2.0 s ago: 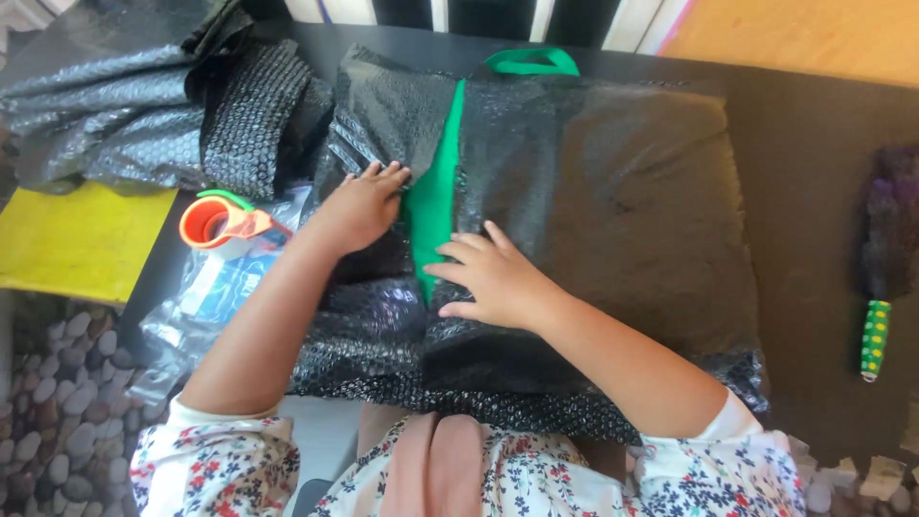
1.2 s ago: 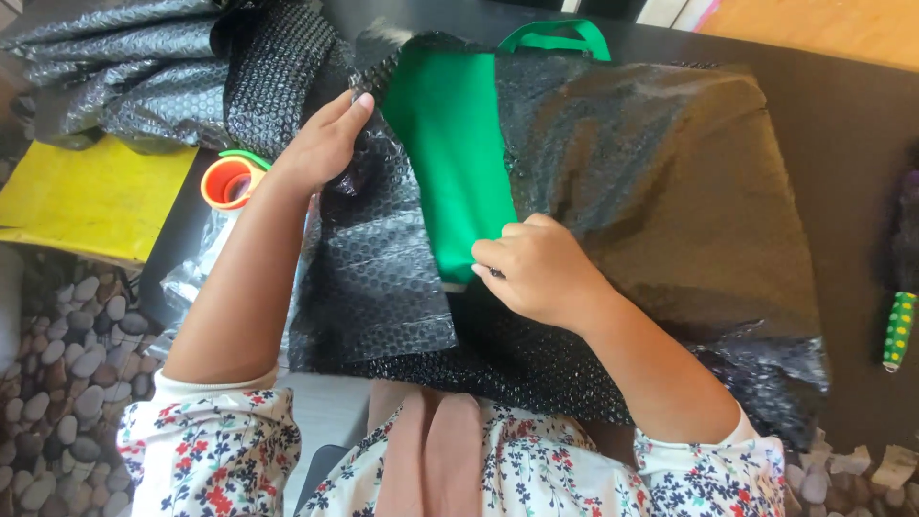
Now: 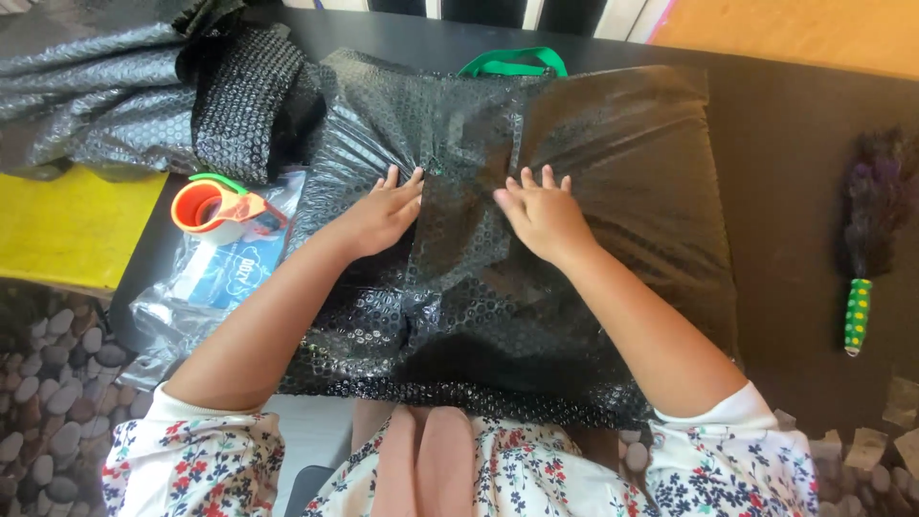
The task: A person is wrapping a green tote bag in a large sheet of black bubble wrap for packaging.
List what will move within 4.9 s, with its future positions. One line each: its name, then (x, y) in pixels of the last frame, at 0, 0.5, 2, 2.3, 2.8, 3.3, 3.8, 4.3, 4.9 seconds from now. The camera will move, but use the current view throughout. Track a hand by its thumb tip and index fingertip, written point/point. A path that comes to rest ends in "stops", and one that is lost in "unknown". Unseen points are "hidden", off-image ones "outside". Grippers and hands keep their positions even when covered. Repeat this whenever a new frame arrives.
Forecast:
left hand: (418, 203)/(431, 180) (422, 209)/(420, 164) (370, 177)/(376, 157) (388, 233)/(393, 193) (373, 262)/(388, 217) (386, 235)/(397, 204) (395, 239)/(400, 203) (409, 259)/(406, 206) (421, 236)/(423, 195)
right hand: (500, 199)/(502, 180) (494, 130)/(487, 131) (407, 294)/(409, 242) (419, 251)/(407, 222) (389, 265)/(381, 226) (379, 294)/(376, 252) (368, 345)/(348, 315) (358, 364)/(337, 350) (415, 353)/(401, 327)

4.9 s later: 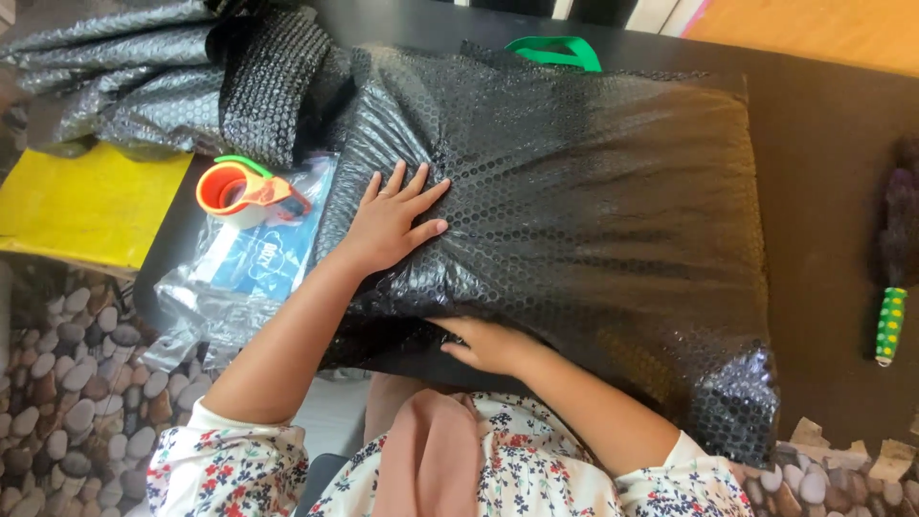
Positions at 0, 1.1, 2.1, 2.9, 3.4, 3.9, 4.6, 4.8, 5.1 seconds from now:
large black bubble wrap sheet: (546, 237) (582, 180) (589, 176) (584, 178) (590, 179) (593, 183) (586, 182) (579, 183) (577, 189)
green tote bag: (556, 52) (567, 10) stops
left hand: (448, 222)/(450, 180) (494, 173)/(489, 138) (497, 180)/(490, 145) (471, 168)/(468, 127) (464, 179)/(472, 142) (480, 151)/(471, 119) (479, 174)/(490, 128) (479, 175)/(482, 156) (478, 167)/(484, 156)
right hand: (438, 341)/(423, 314) (443, 295)/(446, 292) (419, 310)/(433, 326) (500, 250)/(494, 215) (477, 255)/(473, 226) (466, 279)/(467, 229) (593, 312)/(590, 273) (702, 348)/(701, 319) (634, 274)/(634, 237)

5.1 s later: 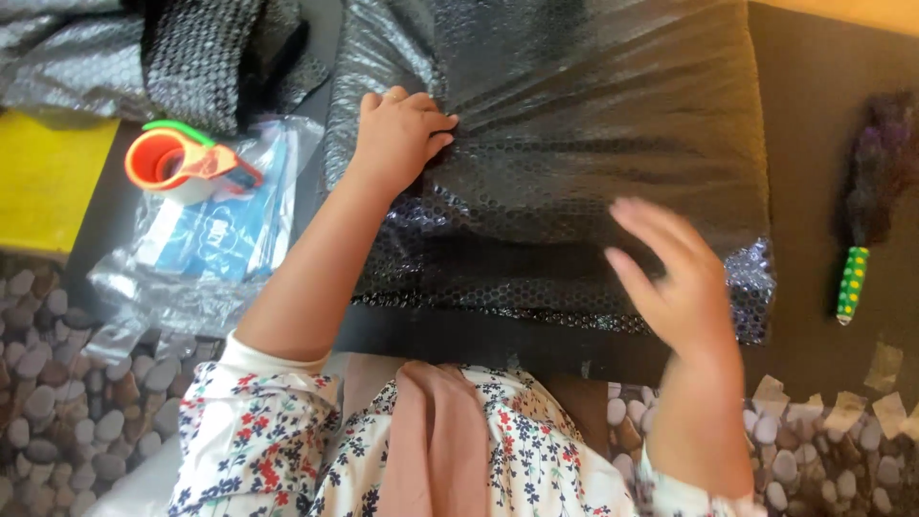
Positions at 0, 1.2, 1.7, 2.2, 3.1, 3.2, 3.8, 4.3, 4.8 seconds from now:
large black bubble wrap sheet: (553, 155) (516, 149) (546, 156) (555, 162) (555, 156) (555, 155) (553, 159) (549, 155) (543, 141)
clear plastic bag with blue contents: (204, 237) (230, 227) (246, 179) (243, 187) stops
left hand: (446, 132)/(453, 120) (280, 281)/(222, 269) (257, 220)/(248, 211) (457, 150)/(441, 108) (473, 188)/(446, 122) (472, 190)/(447, 125) (472, 195)/(446, 127) (474, 196)/(449, 127) (487, 189)/(451, 130)
right hand: (612, 250)/(612, 211) (450, 141)/(451, 104) (461, 134)/(453, 106) (553, 77)/(545, 68) (465, 139)/(459, 126) (466, 112)/(457, 106) outside outside (454, 125)/(438, 101)

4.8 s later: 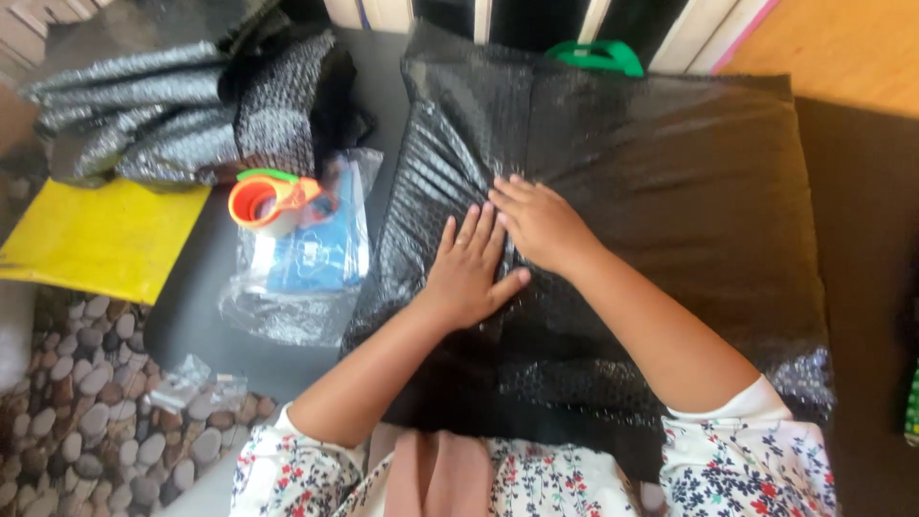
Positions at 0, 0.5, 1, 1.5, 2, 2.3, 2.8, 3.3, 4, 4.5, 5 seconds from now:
large black bubble wrap sheet: (589, 237) (594, 258) (597, 257) (591, 260) (583, 249) (543, 239) (550, 242) (601, 238) (614, 244) (624, 252) (621, 257)
piece of clear tape: (179, 385) (179, 385) (179, 385) (179, 385) (179, 385) (181, 389) (178, 385) (148, 376) (413, 214) (528, 167) (532, 168)
left hand: (531, 281)/(500, 220) (526, 298)/(501, 228) (526, 296)/(507, 238) (525, 301)/(516, 238) (214, 366)/(190, 362) (161, 413)/(154, 416) (148, 407)/(147, 407) (109, 382)/(112, 394) (403, 198)/(393, 189) (514, 167)/(506, 164) (516, 178)/(516, 160)
right hand: (503, 216)/(489, 192) (506, 224)/(496, 197) (512, 232)/(512, 210) (506, 251)/(502, 232) (498, 255)/(504, 237) (503, 252)/(505, 232) stops

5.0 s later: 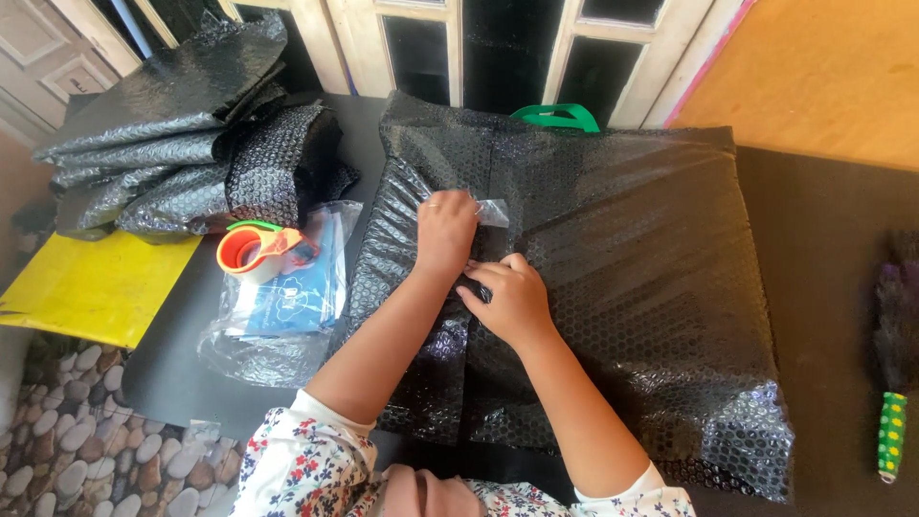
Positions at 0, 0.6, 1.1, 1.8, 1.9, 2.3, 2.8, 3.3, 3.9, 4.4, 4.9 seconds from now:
large black bubble wrap sheet: (567, 290) (564, 295) (552, 301) (550, 287) (546, 286) (547, 283) (550, 279) (551, 278) (549, 275) (550, 276) (540, 279)
left hand: (475, 222)/(472, 206) (510, 252)/(500, 219) (521, 263)/(500, 217) (512, 421)/(515, 387) (516, 430)/(514, 378) (531, 443)/(512, 370) (517, 394)/(526, 373) (525, 354)/(526, 350) (526, 361)/(529, 350) (428, 391)/(433, 374) (340, 390)/(335, 389)
right hand: (461, 288)/(465, 274) (455, 312)/(466, 280) (477, 395)/(477, 337) (523, 429)/(523, 384) (522, 461)/(524, 400) (555, 412)/(550, 407) (560, 363)/(554, 358) (549, 400)/(541, 396) (542, 380)/(547, 348) (540, 384)/(548, 344) (540, 392)/(548, 350)

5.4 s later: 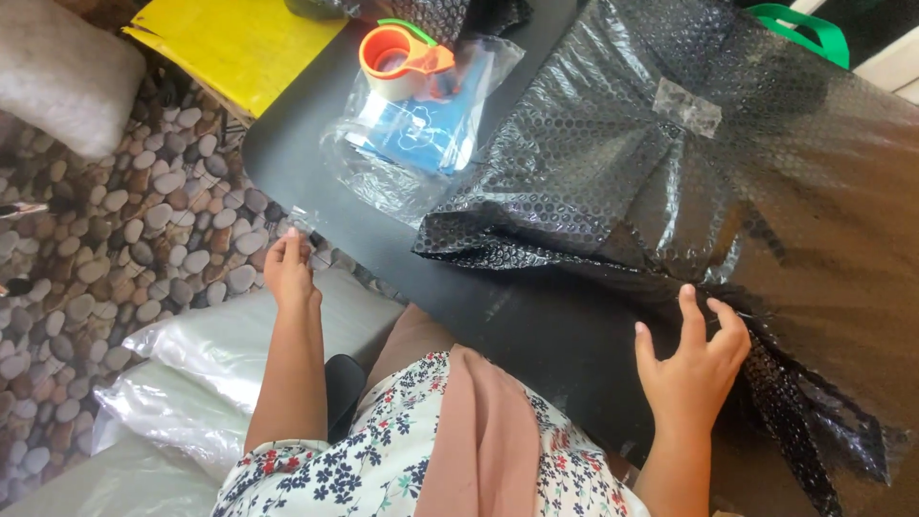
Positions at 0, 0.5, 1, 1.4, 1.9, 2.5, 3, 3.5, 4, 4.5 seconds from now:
large black bubble wrap sheet: (704, 201) (719, 223) (738, 216) (734, 209) (752, 217) (759, 217) (744, 222) (752, 220) (769, 221) (782, 233)
piece of clear tape: (300, 224) (345, 258) (543, 278) (744, 298) (755, 308) (779, 326) stops
left hand: (289, 230)/(297, 239) (336, 244)/(338, 248) (685, 330)/(683, 309) (669, 291)/(719, 258) (669, 264)/(683, 253) (498, 210)/(476, 181) (439, 236)/(446, 235) (497, 304)/(512, 276) (512, 298)/(540, 287) (530, 279)/(520, 256)
right hand: (644, 324)/(685, 291) (644, 331)/(686, 294) (669, 345)/(746, 300) (663, 341)/(702, 296) (680, 301)/(702, 281) (522, 296)/(522, 263) (521, 276)/(514, 251) (522, 324)/(523, 323) (535, 304)/(533, 311) (546, 266)/(547, 262)

